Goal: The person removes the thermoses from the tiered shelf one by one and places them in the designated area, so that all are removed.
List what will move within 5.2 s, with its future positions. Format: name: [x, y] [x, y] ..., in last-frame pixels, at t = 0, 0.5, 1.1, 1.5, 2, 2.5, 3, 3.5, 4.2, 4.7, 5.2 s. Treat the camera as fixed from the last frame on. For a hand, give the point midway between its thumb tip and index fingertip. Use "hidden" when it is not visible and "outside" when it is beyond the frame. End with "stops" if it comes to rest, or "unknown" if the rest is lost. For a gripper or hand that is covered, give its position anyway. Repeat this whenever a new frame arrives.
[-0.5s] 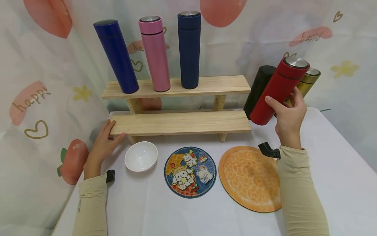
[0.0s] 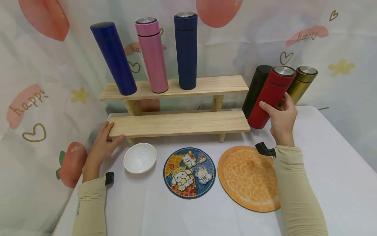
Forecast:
red thermos: [270, 98] [265, 103] [263, 106] [263, 105] [263, 106] [257, 106] stops
right hand: [276, 94] [272, 99] [270, 102] [269, 103] [278, 96] [297, 85] [273, 83] [234, 78] [213, 64] [202, 52] [193, 45]

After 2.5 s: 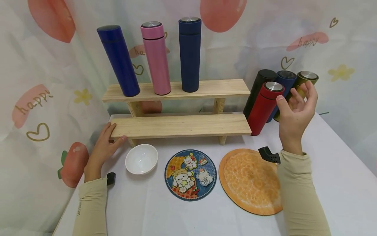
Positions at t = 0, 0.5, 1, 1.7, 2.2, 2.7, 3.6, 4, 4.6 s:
matte navy thermos with silver top: [190, 55] [190, 55] [190, 55] [190, 55] [190, 55] [189, 55] [194, 53] [202, 55] [218, 66]
right hand: [298, 89] [275, 86] [236, 81] [216, 67] [205, 56] [197, 49] [199, 48] [207, 49] [222, 61]

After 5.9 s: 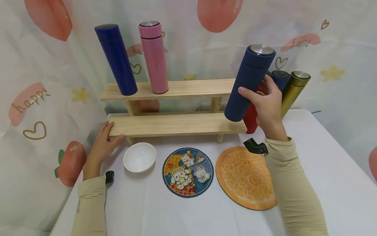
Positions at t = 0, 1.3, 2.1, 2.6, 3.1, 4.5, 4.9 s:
matte navy thermos with silver top: [249, 83] [283, 98] [292, 100] [287, 104] [281, 108] [275, 108] [275, 108]
right hand: [254, 79] [287, 94] [294, 97] [289, 100] [284, 104] [299, 100] [309, 93]

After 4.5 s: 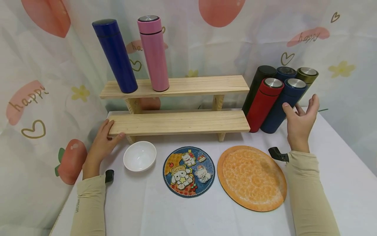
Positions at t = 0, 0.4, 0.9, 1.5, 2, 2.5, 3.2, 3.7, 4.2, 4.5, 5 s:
right hand: [306, 98] [317, 91] [314, 88] [289, 91] [252, 97] [220, 93] [193, 81] [182, 73] [168, 59] [163, 53] [160, 52]

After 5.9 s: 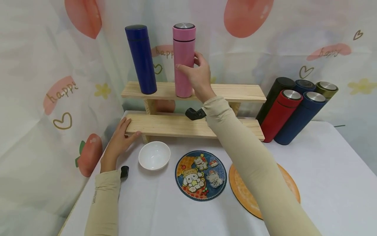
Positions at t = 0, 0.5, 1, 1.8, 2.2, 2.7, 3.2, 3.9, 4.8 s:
pink thermos: [184, 60] [191, 64] [202, 70] [222, 89] [237, 96] [254, 104] [273, 106] [305, 103] [355, 109]
right hand: [189, 58] [196, 61] [206, 68] [225, 87] [240, 94] [255, 102] [271, 104] [298, 101] [345, 107]

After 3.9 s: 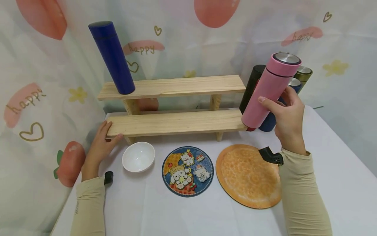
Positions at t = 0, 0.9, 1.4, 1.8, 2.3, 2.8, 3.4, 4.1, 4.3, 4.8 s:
pink thermos: [270, 91] [317, 92] [311, 97] [307, 99] [305, 101] [302, 102] [300, 102] [296, 104] stops
right hand: [273, 89] [317, 90] unknown

